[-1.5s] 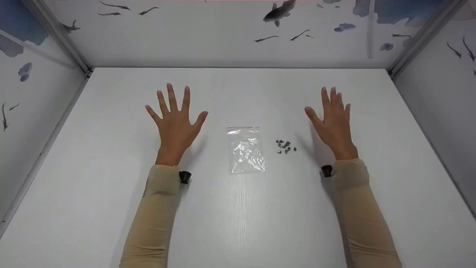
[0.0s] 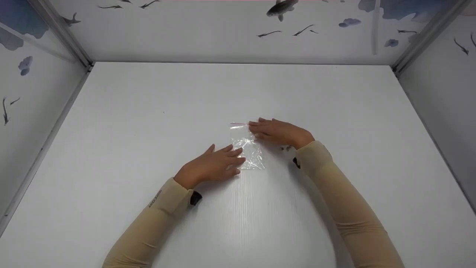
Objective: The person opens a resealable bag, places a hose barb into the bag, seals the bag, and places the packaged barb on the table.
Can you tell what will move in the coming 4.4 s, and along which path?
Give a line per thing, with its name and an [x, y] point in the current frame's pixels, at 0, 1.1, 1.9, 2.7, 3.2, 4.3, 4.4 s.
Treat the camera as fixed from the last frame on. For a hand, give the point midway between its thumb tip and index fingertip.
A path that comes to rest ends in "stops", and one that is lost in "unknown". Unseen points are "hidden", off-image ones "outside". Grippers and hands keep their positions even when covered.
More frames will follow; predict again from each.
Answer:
clear resealable plastic bag: [247, 147] [239, 138] [235, 136] stops
right hand: [256, 132] [264, 142] [263, 151] [268, 130] [263, 130] stops

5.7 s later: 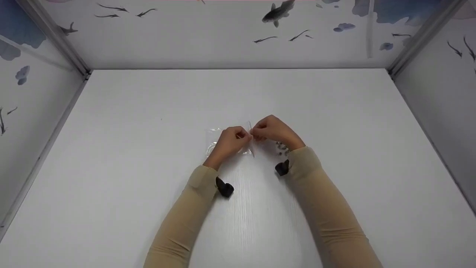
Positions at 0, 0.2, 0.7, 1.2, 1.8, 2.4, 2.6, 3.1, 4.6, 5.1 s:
clear resealable plastic bag: [231, 141] [231, 140] [232, 141] [239, 141] [242, 140] [247, 139] [246, 140] [242, 143] [241, 144] [244, 138]
left hand: [253, 139] [253, 139] [253, 139] [249, 138] [250, 132] [247, 133] [245, 136] [241, 143] [253, 135] [257, 135]
right hand: [255, 135] [256, 135] [257, 135] [262, 134] [259, 133] [266, 133] [268, 135] [268, 139] [261, 138] [263, 135]

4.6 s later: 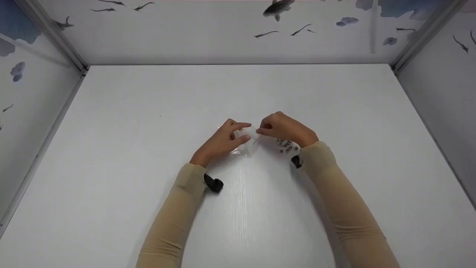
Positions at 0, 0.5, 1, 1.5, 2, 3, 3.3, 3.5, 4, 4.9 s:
small metal hose barb: [278, 140] [278, 140] [278, 140] [278, 140] [278, 140] [279, 140] [278, 140] [279, 139] [277, 132] [258, 131]
right hand: [262, 136] [264, 132] [264, 136] [270, 131] [281, 135] [282, 143] [282, 142] [282, 141] [281, 134] [263, 132]

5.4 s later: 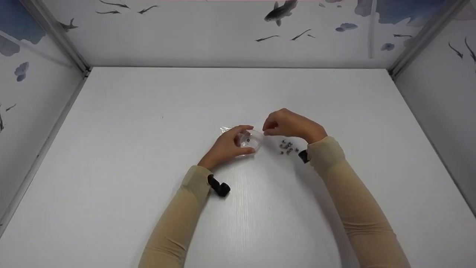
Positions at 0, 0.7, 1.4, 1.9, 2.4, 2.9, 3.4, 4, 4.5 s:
small metal hose barb: [283, 141] [283, 141] [284, 142] [284, 141] [282, 140] [278, 135] [268, 133] [258, 135] [256, 143]
right hand: [268, 135] [288, 141] [287, 144] [287, 144] [287, 142] [282, 137] [271, 134] [263, 136] [265, 137]

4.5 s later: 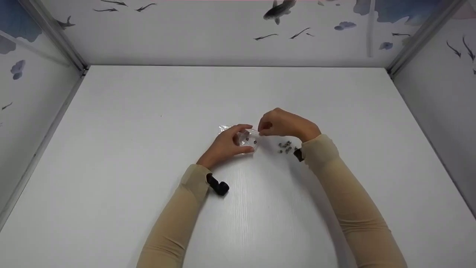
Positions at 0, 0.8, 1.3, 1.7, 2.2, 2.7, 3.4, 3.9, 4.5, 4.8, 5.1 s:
small metal hose barb: [280, 144] [280, 144] [280, 145] [280, 145] [280, 144] [277, 140] [270, 133] [262, 132] [251, 137] stops
right hand: [263, 136] [279, 142] [283, 147] [284, 147] [283, 145] [281, 142] [274, 135] [266, 134] [263, 135] [266, 136] [273, 139]

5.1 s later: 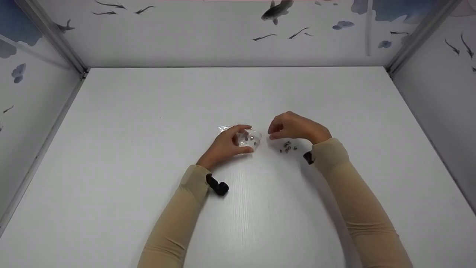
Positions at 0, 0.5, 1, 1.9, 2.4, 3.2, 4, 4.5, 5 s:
small metal hose barb: [280, 151] [280, 151] [280, 151] [279, 149] [275, 142] [265, 135] [257, 136] [253, 141] [253, 141]
right hand: [273, 139] [280, 146] [282, 152] [283, 150] [279, 145] [269, 137] [261, 138] [266, 138] [278, 139]

